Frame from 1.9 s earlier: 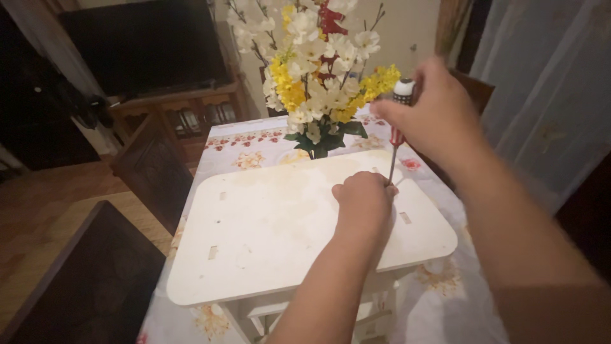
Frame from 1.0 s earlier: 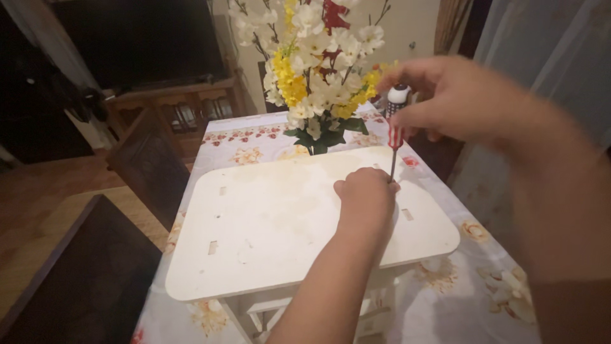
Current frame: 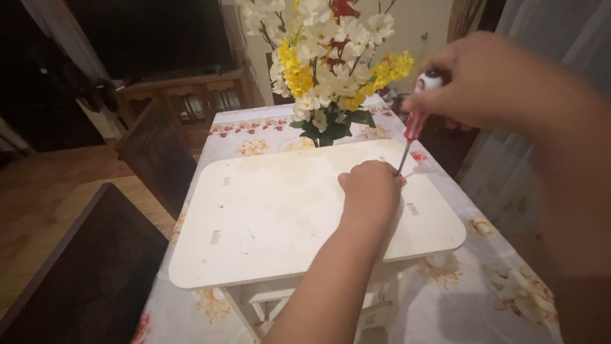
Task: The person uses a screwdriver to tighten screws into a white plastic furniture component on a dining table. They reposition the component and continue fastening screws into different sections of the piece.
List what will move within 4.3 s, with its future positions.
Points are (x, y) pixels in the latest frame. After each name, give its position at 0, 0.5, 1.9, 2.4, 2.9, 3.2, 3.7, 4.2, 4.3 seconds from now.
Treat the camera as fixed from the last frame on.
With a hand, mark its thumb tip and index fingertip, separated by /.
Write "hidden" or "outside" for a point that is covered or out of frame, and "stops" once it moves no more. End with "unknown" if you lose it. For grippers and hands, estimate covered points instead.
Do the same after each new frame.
right hand: (413, 106)/(426, 91) (415, 105)/(407, 79) (409, 114)/(411, 72) (393, 94)/(444, 87) (409, 92)/(435, 73) (403, 93)/(447, 81) (409, 78)/(449, 69) (418, 92)/(421, 71) (406, 92)/(435, 75)

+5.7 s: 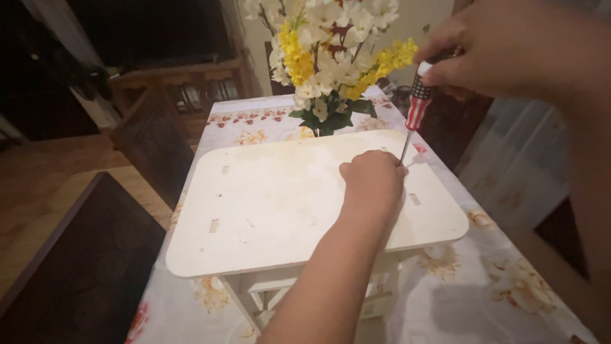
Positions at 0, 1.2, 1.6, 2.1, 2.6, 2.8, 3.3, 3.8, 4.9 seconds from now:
screwdriver with stars-and-stripes handle: (415, 115) (402, 103) (392, 101) (394, 100) (404, 110) (397, 113) (396, 114) (402, 103) (407, 114)
right hand: (434, 77)/(435, 58) (375, 93)/(414, 78) (382, 101)/(404, 60) (383, 96)/(402, 69) (400, 101)/(398, 61) (385, 104)/(393, 75) (385, 109)/(389, 65) (376, 98)/(415, 80) (397, 97)/(407, 56)

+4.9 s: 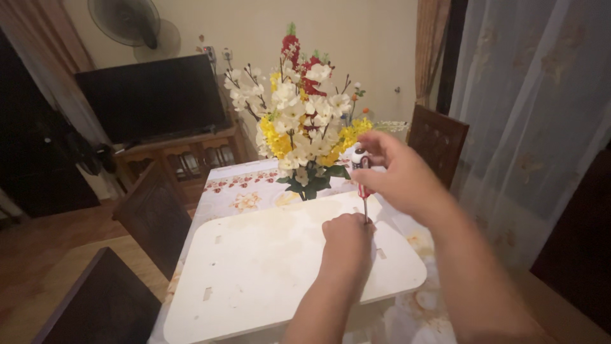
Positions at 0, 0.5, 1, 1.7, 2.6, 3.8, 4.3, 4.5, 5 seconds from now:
right hand: (352, 171)/(357, 139) (351, 163)/(365, 143) (361, 173)/(354, 144) (354, 169)/(349, 137) (351, 172)/(361, 153) (355, 174)/(351, 138) (343, 171)/(361, 147) (352, 176)/(355, 138) (339, 176)/(358, 156)

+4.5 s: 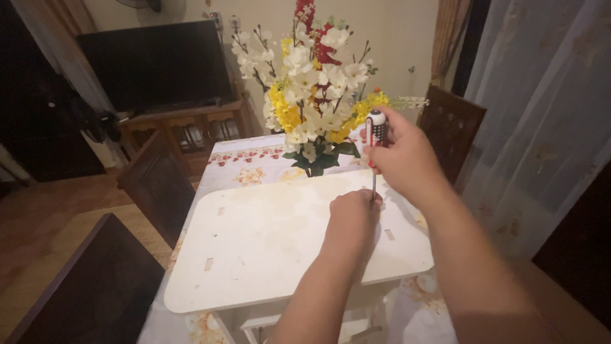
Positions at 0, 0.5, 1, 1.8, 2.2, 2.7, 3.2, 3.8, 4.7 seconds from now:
right hand: (366, 150)/(373, 110) (353, 150)/(375, 130) (358, 148)/(369, 121) (358, 142)/(378, 116) (366, 144)/(380, 103) (354, 146)/(384, 124) (358, 149)/(368, 125) (367, 151)/(367, 120) (365, 149)/(371, 123)

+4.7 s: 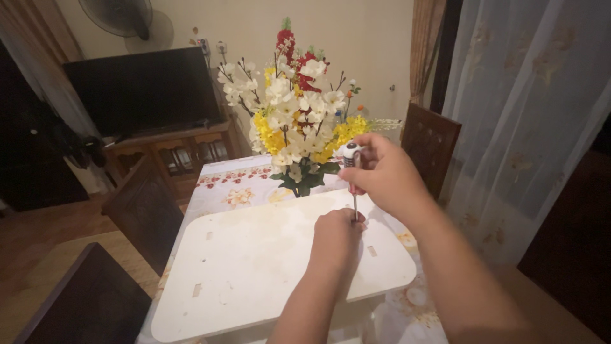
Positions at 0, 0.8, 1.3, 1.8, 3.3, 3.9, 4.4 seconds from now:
right hand: (344, 173)/(350, 147) (344, 174)/(353, 152) (359, 173)/(357, 131) (343, 174)/(363, 150) (340, 170)/(365, 154) (343, 168)/(357, 148) (352, 180)/(346, 146)

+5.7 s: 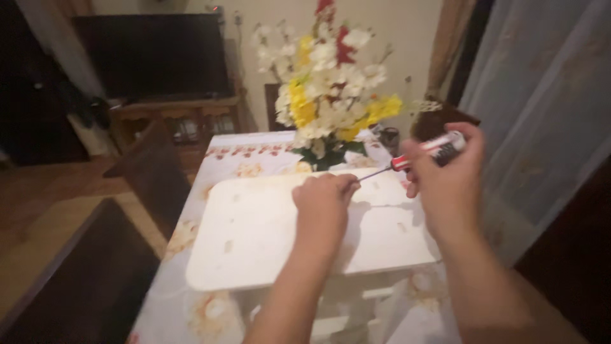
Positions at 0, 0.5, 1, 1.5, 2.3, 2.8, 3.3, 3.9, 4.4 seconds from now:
screwdriver with stars-and-stripes handle: (409, 161) outside outside outside outside stops
white plastic shelf unit: (315, 244) (315, 244) (315, 244) (315, 244) (315, 244) (324, 249) (309, 241) (329, 256) (330, 273)
left hand: (355, 188)/(352, 187) outside outside outside (341, 329)/(353, 299) (344, 275)/(343, 236) (295, 256)/(300, 227) (228, 304)/(218, 285) (221, 343)/(216, 316)
right hand: (405, 146)/(439, 128) outside outside outside (382, 317)/(428, 301) (379, 284)/(386, 276) (374, 266)/(376, 257) (327, 263)/(304, 237) (312, 299)/(288, 271)

